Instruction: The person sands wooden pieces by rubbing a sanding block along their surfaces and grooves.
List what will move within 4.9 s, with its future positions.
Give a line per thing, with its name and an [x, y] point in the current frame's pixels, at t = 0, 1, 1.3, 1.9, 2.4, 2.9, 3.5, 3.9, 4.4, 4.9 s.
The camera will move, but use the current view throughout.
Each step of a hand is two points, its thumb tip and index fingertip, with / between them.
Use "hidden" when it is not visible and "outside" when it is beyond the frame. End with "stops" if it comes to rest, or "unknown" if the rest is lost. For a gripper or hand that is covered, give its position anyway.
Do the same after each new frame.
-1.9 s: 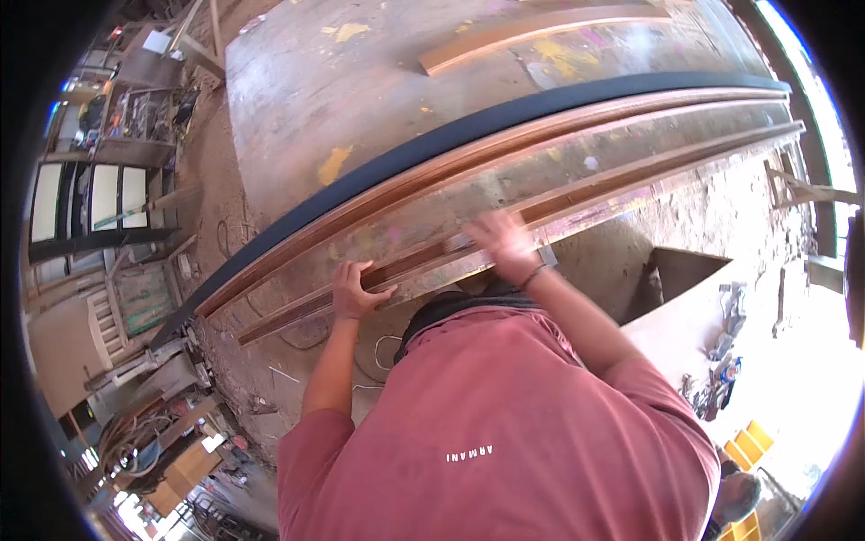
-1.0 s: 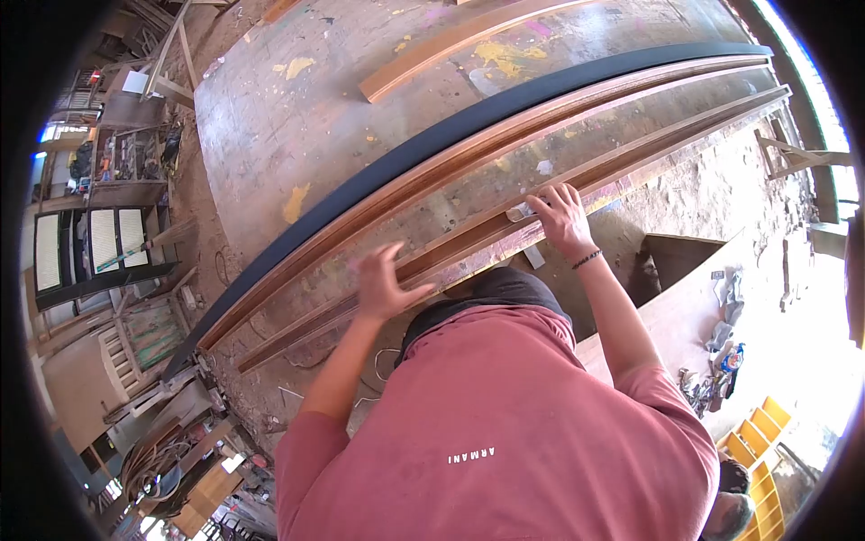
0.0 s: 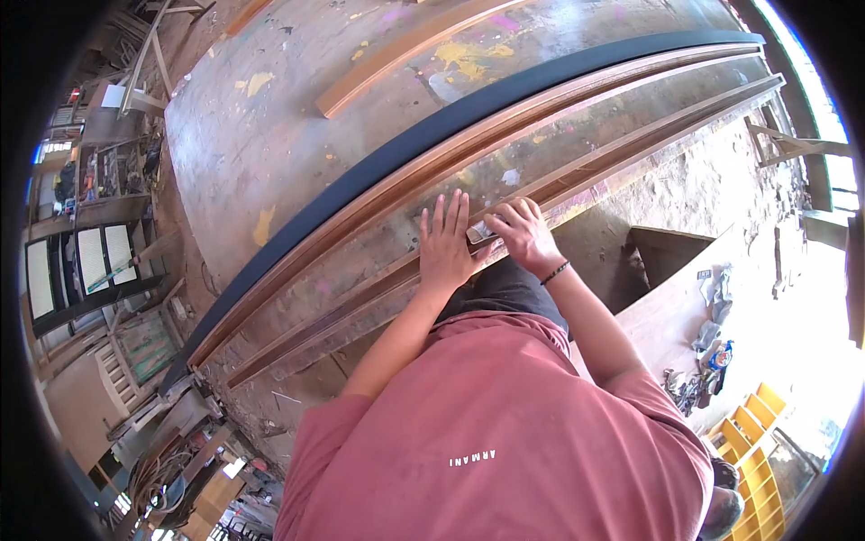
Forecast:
sandpaper-wrapped sanding block: [481, 231] [578, 175] [591, 172] [601, 163] [632, 149] [650, 138] [691, 118] [698, 114] [704, 112] [710, 107]
left hand: [490, 246]/[464, 194] [566, 205]/[545, 171] [584, 195]/[565, 163] [595, 187]/[581, 156] [609, 181]/[596, 151] [637, 164]/[626, 137] [664, 149]/[654, 119] [673, 148]/[661, 108] stops
right hand: [509, 228]/[492, 215] [599, 177]/[584, 162] [607, 177]/[594, 160] [620, 162]/[607, 150] [647, 150]/[640, 138] [663, 140]/[653, 128] [697, 121]/[693, 110] [704, 116]/[700, 107] [709, 114]/[705, 103] [715, 110]/[712, 99]

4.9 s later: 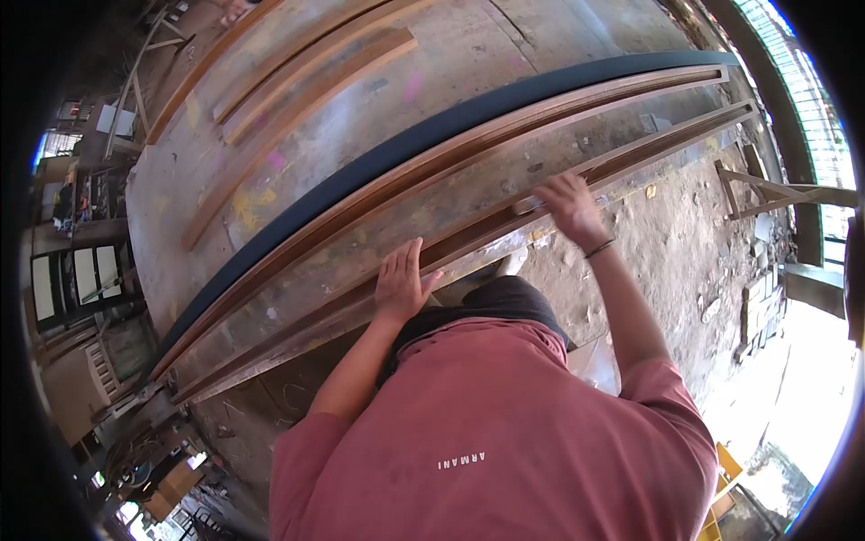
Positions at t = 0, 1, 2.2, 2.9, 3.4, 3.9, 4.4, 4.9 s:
sandpaper-wrapped sanding block: [528, 204] [552, 192] [589, 174] [599, 173] [593, 176] [591, 175] [604, 166] [625, 158]
left hand: [438, 273]/[417, 238] [541, 231]/[506, 175] [568, 216]/[541, 163] [598, 188]/[584, 151] [601, 189]/[585, 153] [599, 189]/[583, 154] [599, 188]/[581, 151] [617, 204]/[586, 142]
right hand: [541, 205]/[534, 191] [563, 195]/[558, 179] [604, 173]/[595, 163] [615, 171]/[604, 160] [620, 169]/[605, 159] [615, 172]/[602, 160] [622, 166]/[612, 154] [639, 156]/[632, 146]

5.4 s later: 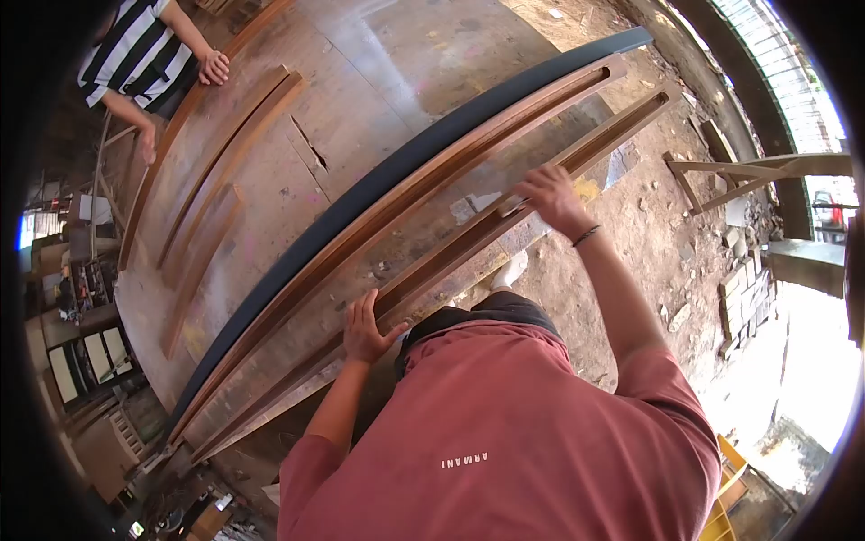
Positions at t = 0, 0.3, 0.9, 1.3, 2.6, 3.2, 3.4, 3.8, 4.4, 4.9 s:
sandpaper-wrapped sanding block: [512, 204] [526, 195] [586, 169] [594, 181] [538, 187] [533, 192] [522, 198] [471, 233] [581, 158] [580, 157]
left hand: [406, 326]/[374, 290] [416, 305]/[387, 278] [508, 204]/[498, 196] [504, 207]/[497, 198] [481, 254]/[458, 225] [480, 255]/[458, 224] [481, 256]/[460, 226] [482, 255]/[461, 226] [487, 248]/[466, 220] [544, 207]/[528, 175]
right hand: [523, 200]/[512, 188] [534, 197]/[529, 181] [581, 168]/[589, 157] [595, 175]/[597, 167] [551, 182]/[537, 173] [548, 188]/[532, 178] [540, 193]/[521, 184] [501, 225]/[475, 220] [592, 154]/[585, 142] [589, 153]/[585, 142]

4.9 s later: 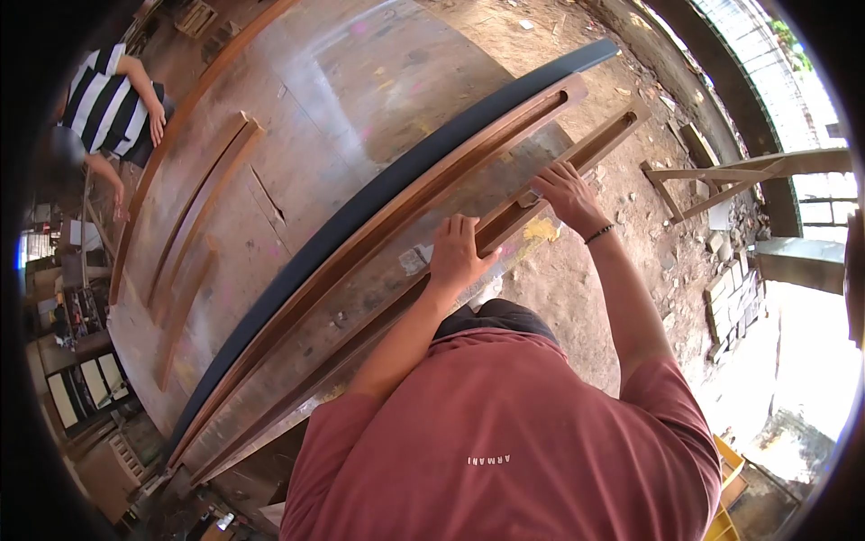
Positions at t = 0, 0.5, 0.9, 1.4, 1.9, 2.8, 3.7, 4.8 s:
sandpaper-wrapped sanding block: [530, 199] [536, 193] [525, 203] [525, 200] [540, 189] [570, 162] [589, 150] [604, 134]
left hand: [494, 253]/[476, 222] [494, 252]/[476, 220] [493, 251]/[476, 221] [500, 258]/[473, 219] [505, 263]/[461, 214] [502, 251]/[475, 221] [578, 179]/[559, 152] [597, 183]/[548, 136]
right hand: [539, 194]/[535, 183] [549, 188]/[542, 180] [538, 196]/[525, 191] [540, 196]/[523, 189] [552, 185]/[538, 177] [582, 158]/[570, 150] [595, 146]/[593, 138] [614, 135]/[606, 128]

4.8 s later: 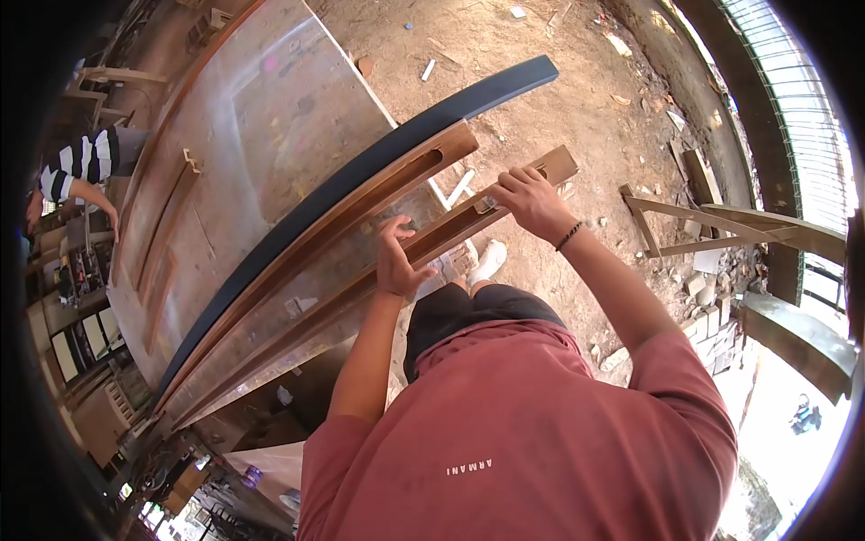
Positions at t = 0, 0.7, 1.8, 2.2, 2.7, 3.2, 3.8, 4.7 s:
sandpaper-wrapped sanding block: [487, 204] [443, 230] [602, 240] [586, 223] [530, 213] [439, 224] [315, 283] [377, 276]
left hand: [443, 277]/[401, 215] [441, 275]/[401, 218] [484, 199]/[478, 189] [447, 222]/[440, 215] [398, 256]/[390, 248] [332, 305]/[326, 296] [287, 340]/[282, 333] [313, 342]/[304, 330]
right hand: [503, 205]/[490, 197] [459, 225]/[448, 218] [604, 234]/[602, 228] [589, 216]/[582, 208] [526, 205]/[527, 195] [427, 221]/[447, 215] [307, 287]/[317, 269] [376, 279]/[373, 267]

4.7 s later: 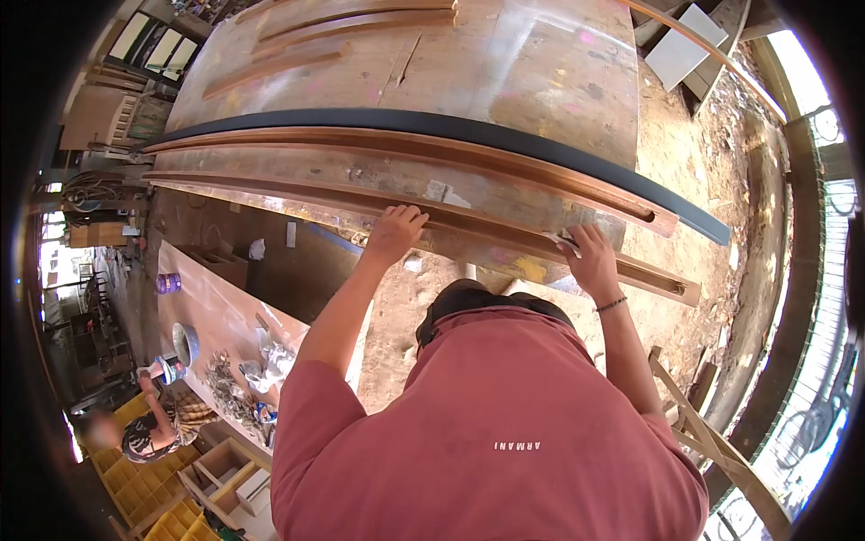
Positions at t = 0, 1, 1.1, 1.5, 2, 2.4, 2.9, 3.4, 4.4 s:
sandpaper-wrapped sanding block: [566, 242] [430, 212] [412, 208] [344, 198] [515, 234] [607, 261] [653, 280] [649, 277] [523, 241]
left hand: [421, 232]/[426, 215] [349, 211]/[327, 168] [346, 213]/[324, 170] [346, 213]/[322, 171] [344, 214]/[330, 180] [436, 206]/[426, 165] [607, 282]/[623, 240] [609, 290]/[621, 232] [495, 259]/[489, 190]
right hand: [562, 243]/[571, 234] [438, 222]/[439, 209] [419, 219]/[421, 206] [356, 205]/[353, 195] [528, 241]/[528, 229] [613, 270]/[619, 258] [661, 283]/[664, 275] [656, 284]/[656, 269] [537, 246]/[535, 236]

